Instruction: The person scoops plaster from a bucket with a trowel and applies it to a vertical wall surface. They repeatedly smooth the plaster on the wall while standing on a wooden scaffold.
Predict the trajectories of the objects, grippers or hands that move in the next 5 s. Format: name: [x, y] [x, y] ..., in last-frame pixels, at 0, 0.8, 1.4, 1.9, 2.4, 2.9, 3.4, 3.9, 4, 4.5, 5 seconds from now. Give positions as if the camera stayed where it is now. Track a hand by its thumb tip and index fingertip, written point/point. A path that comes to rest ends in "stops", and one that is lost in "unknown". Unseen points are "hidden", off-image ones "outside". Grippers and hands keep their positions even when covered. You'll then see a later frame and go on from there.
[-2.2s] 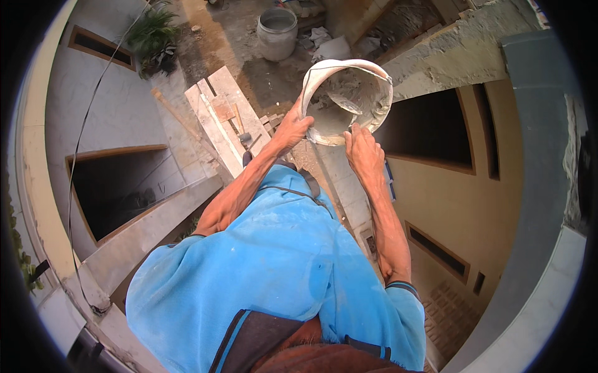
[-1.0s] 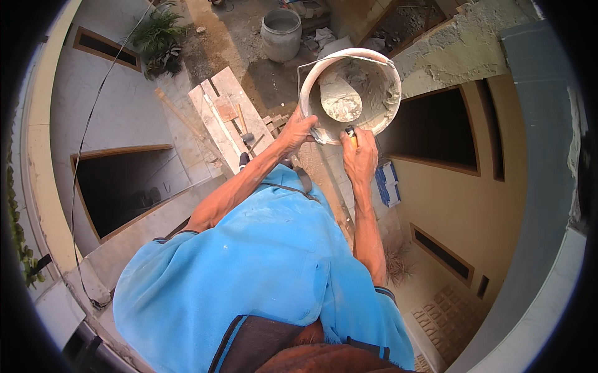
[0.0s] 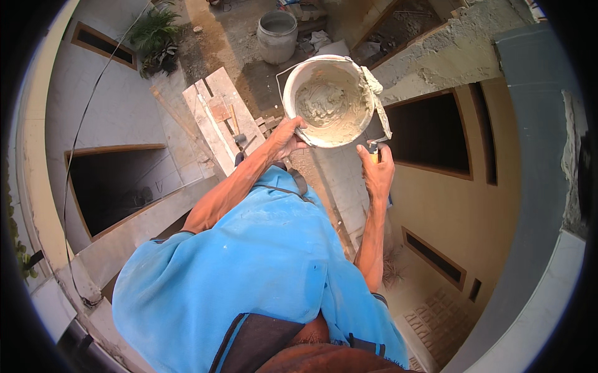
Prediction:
white plaster bucket: [328, 101] [246, 131] [250, 126] [247, 128] [242, 123] [248, 127] [236, 127] [264, 115] [265, 118] [271, 112] [324, 110]
yellow-handled trowel: [383, 119] [452, 94] [472, 128] [425, 98] [475, 95] [452, 85] [426, 90] [477, 69] [457, 75] [389, 101] [338, 109]
left hand: [305, 125]/[308, 119] [230, 157]/[234, 151] [231, 149]/[237, 147] [228, 152]/[233, 148] [226, 148]/[232, 146] [229, 147]/[235, 147] [220, 148]/[225, 147] [244, 136]/[251, 135] [246, 138]/[252, 137] [252, 131]/[253, 127] [287, 129]/[287, 113]
right hand: [358, 148]/[369, 146] [456, 110]/[458, 114] [470, 141]/[470, 149] [420, 111]/[423, 115] [469, 112]/[472, 116] [445, 99]/[447, 110] [422, 104]/[427, 109] [467, 85]/[467, 94] [449, 88]/[449, 96] [384, 124]/[384, 123] [334, 140]/[338, 134]

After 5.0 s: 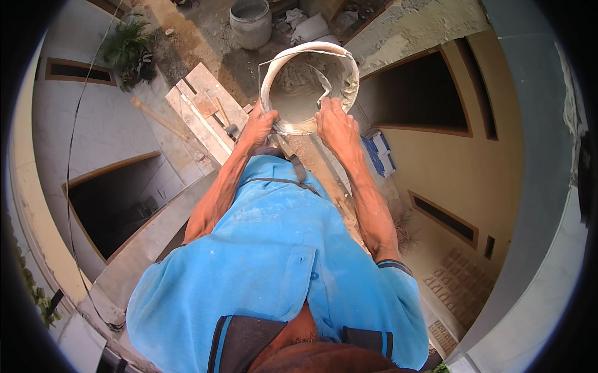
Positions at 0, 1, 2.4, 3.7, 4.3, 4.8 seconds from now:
white plaster bucket: [309, 88] [305, 78] [323, 79] [330, 114] [311, 100] [295, 100]
yellow-handled trowel: [323, 85] [330, 92] [335, 102] [323, 132] [353, 121] [414, 91]
left hand: [274, 113]/[272, 97] [277, 111]/[269, 90] [292, 106]/[293, 99] [299, 129]/[300, 112] [289, 129]/[294, 124] [272, 124]/[279, 125]
right hand: [323, 117]/[327, 110] [335, 122]/[339, 108] [339, 133]/[345, 122] [344, 154]/[345, 143] [346, 151]/[353, 148] [396, 121]/[397, 120]

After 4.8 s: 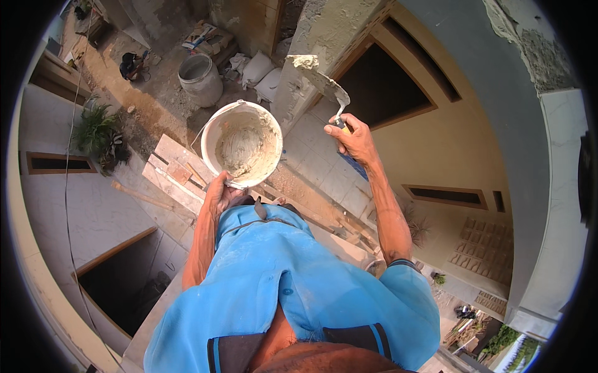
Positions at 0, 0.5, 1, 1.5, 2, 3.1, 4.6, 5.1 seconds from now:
white plaster bucket: [242, 145] [225, 161] [222, 159] [221, 154] [201, 154] [207, 162] [207, 160] [211, 163]
yellow-handled trowel: [335, 92] [383, 22] [413, 45] [365, 24] [364, 29] [368, 45] [375, 17] [350, 38]
left hand: [228, 173]/[236, 172] [215, 188]/[222, 190] [210, 185]/[220, 184] [211, 181]/[220, 180] [194, 180]/[202, 177] [197, 186]/[205, 184] stops
right hand: [327, 128]/[331, 126] [393, 41]/[399, 48] [416, 62]/[422, 74] [363, 41]/[372, 52] [367, 46]/[380, 54] [362, 58]/[366, 68] [375, 32]/[388, 45] [348, 49]/[354, 64]

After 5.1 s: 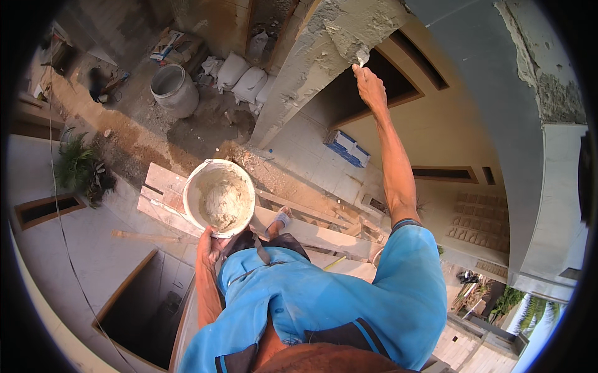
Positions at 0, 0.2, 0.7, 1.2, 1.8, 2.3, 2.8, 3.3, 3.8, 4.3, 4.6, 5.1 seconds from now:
white plaster bucket: [219, 199] [215, 205] [214, 196] [217, 204] [214, 200] [216, 201] [219, 203] [224, 202] [222, 199] [222, 207] [216, 211] [219, 197]
yellow-handled trowel: [355, 52] [335, 71] [393, 34] [342, 59] [370, 49] [390, 28] [395, 48] [347, 66] [400, 30] [334, 66] [325, 77] [365, 40]
left hand: [210, 223]/[220, 221] [208, 230]/[216, 227] [209, 222]/[217, 218] [214, 231]/[219, 226] [211, 226]/[218, 222] [209, 227]/[216, 225] [211, 226]/[221, 225] [216, 228]/[224, 225] [217, 227]/[224, 222] [218, 233]/[224, 229] [214, 237]/[218, 233] [215, 223]/[222, 220]
right hand: [355, 67]/[359, 80] [335, 83]/[341, 91] [394, 54]/[398, 70] [345, 74]/[349, 85] [371, 69]/[379, 82] [397, 39]/[400, 41] [407, 69]/[406, 80] [353, 83]/[360, 88] [398, 53]/[405, 59] [338, 83]/[343, 88] [327, 90]/[333, 92] [370, 63]/[381, 66]

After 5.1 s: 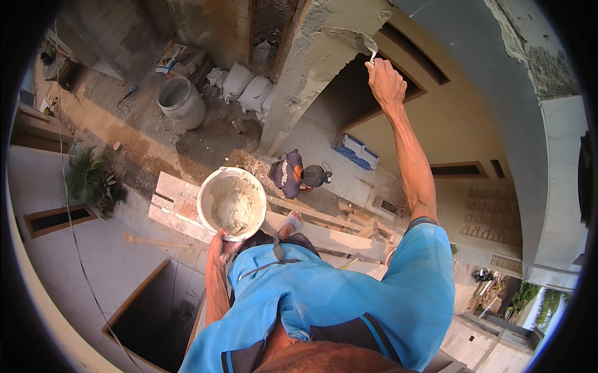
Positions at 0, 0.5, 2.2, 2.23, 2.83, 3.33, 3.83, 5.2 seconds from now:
white plaster bucket: [232, 204] [232, 198] [253, 181] [258, 177] [262, 144] [276, 145] [296, 156] [206, 222]
yellow-handled trowel: [363, 44] [353, 53] [331, 171] [328, 177] [351, 202] [314, 184] [286, 178] [374, 15]
left hand: [228, 229]/[235, 226] [225, 225]/[232, 221] [242, 211]/[246, 210] [246, 207]/[250, 205] [257, 182]/[251, 172] [262, 182]/[253, 169] [272, 192]/[269, 182] [213, 252]/[213, 241]
right hand: [370, 65]/[381, 68] [356, 73]/[361, 78] [349, 173]/[336, 185] [349, 182]/[335, 193] [364, 218]/[364, 214] [346, 203]/[340, 192] [312, 197]/[310, 183] [384, 17]/[385, 14]

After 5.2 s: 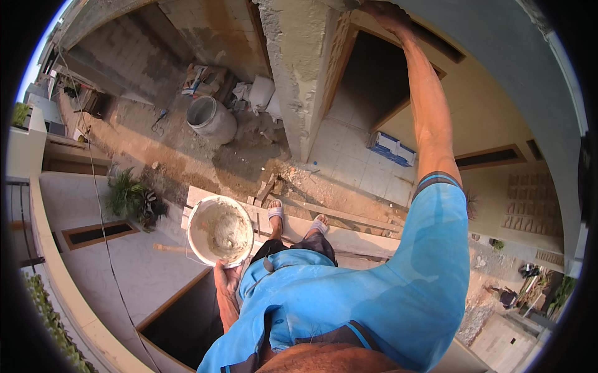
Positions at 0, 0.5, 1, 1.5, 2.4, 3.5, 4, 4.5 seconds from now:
white plaster bucket: [221, 231] [221, 225] [212, 229] [211, 231] [273, 164] [290, 161] [280, 169] [263, 206]
yellow-handled trowel: [352, 5] [365, 75] [317, 11] [301, 16] [297, 165] [282, 183] [366, 62] [375, 9]
left hand: [226, 258]/[229, 248] [224, 253]/[230, 243] [216, 256]/[217, 245] [214, 256]/[216, 245] [259, 197]/[256, 186] [269, 196]/[265, 180] [266, 199]/[271, 195] [259, 231]/[264, 227]
right hand: [361, 4]/[364, 0] [367, 89]/[358, 104] [321, 18]/[303, 26] [281, 19]/[275, 29] [309, 198]/[315, 184] [305, 204]/[313, 194] [372, 107]/[378, 100] [394, 35]/[392, 38]

